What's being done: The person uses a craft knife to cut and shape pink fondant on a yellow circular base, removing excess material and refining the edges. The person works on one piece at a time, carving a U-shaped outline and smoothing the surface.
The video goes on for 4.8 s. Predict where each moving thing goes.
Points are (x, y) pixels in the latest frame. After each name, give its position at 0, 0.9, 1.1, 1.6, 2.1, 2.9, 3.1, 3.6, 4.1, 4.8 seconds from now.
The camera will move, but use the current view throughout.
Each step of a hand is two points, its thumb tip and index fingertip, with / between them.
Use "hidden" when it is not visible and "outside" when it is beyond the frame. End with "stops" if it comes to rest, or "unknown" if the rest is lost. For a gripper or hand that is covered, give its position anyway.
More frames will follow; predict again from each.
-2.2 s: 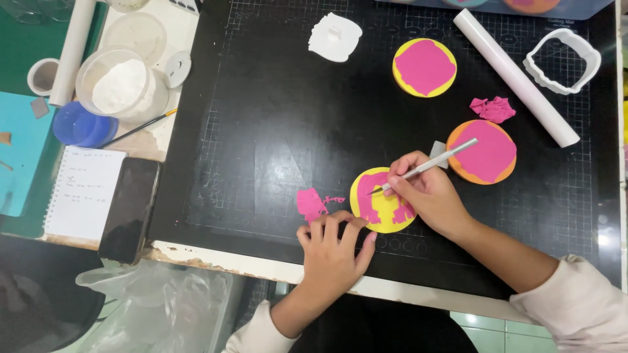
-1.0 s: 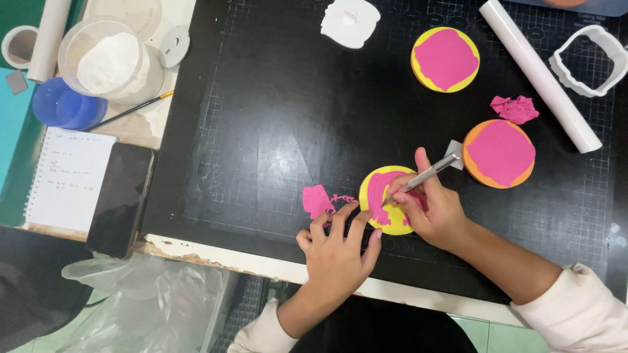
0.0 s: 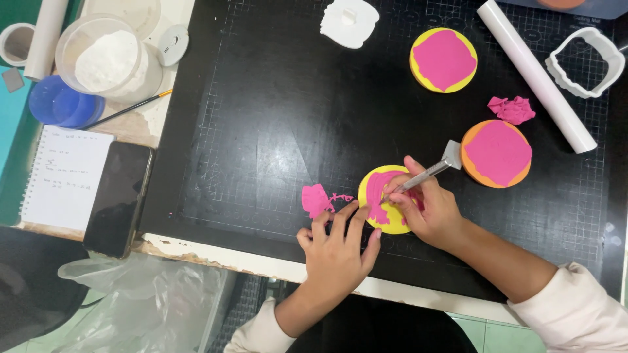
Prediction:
silver craft knife: (417, 179) (419, 180) (420, 180) (413, 171) (409, 170) (412, 175) (407, 175) stops
left hand: (377, 227)/(365, 208) (376, 228)/(365, 208) (377, 230)/(365, 209) (377, 228)/(367, 208) (374, 226)/(369, 208) (378, 225)/(369, 205) (377, 224)/(369, 205) (387, 227)/(369, 192) (393, 228)/(381, 195) (394, 229)/(381, 195)
right hand: (396, 198)/(405, 161) (395, 198)/(406, 162) (396, 195)/(406, 159) (391, 190)/(393, 160) (390, 184)/(392, 158) (390, 185)/(395, 163) (389, 187)/(393, 157) (386, 184)/(387, 179) (386, 185)/(393, 169) (384, 186)/(390, 169)

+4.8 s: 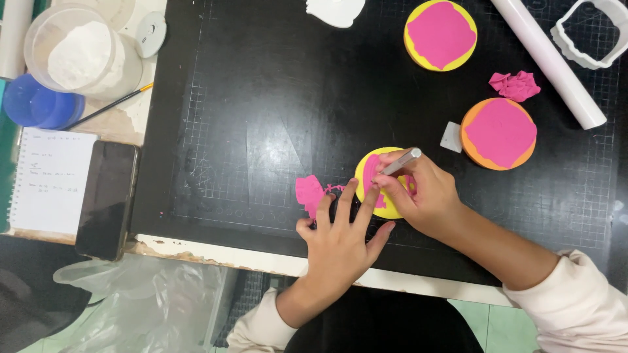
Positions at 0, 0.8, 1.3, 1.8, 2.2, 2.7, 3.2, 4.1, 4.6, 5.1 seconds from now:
silver craft knife: (397, 165) (394, 163) (395, 172) (396, 178) (398, 182) (402, 189) (407, 185) (411, 173) (421, 191) (439, 204)
left hand: (390, 222)/(376, 188) (389, 221)/(363, 189) (388, 221)/(363, 189) (388, 221)/(363, 189) (390, 221)/(363, 188) (388, 221)/(365, 188) (387, 221)/(370, 195) (386, 223)/(377, 210) (386, 221)/(379, 206) (389, 218)/(375, 194)
right hand: (379, 178)/(385, 160) (381, 180)/(384, 160) (380, 183)/(381, 166) (384, 187)/(380, 174) (385, 190)/(379, 178) (387, 195)/(380, 184) (386, 193)/(383, 172) (399, 184)/(395, 148) (403, 197)/(395, 178) (417, 207)/(408, 192)

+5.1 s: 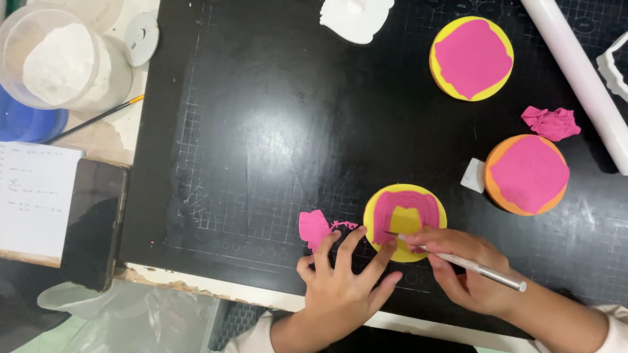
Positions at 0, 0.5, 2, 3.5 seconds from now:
silver craft knife: (459, 262) (459, 267) (432, 231) (452, 224)
left hand: (401, 270)/(388, 241) (402, 267)/(388, 239) (403, 271)/(381, 232) (386, 257)/(377, 247)
right hand: (433, 258)/(425, 244) (431, 262)/(421, 246) (414, 241)/(443, 192) (429, 235)/(442, 213)

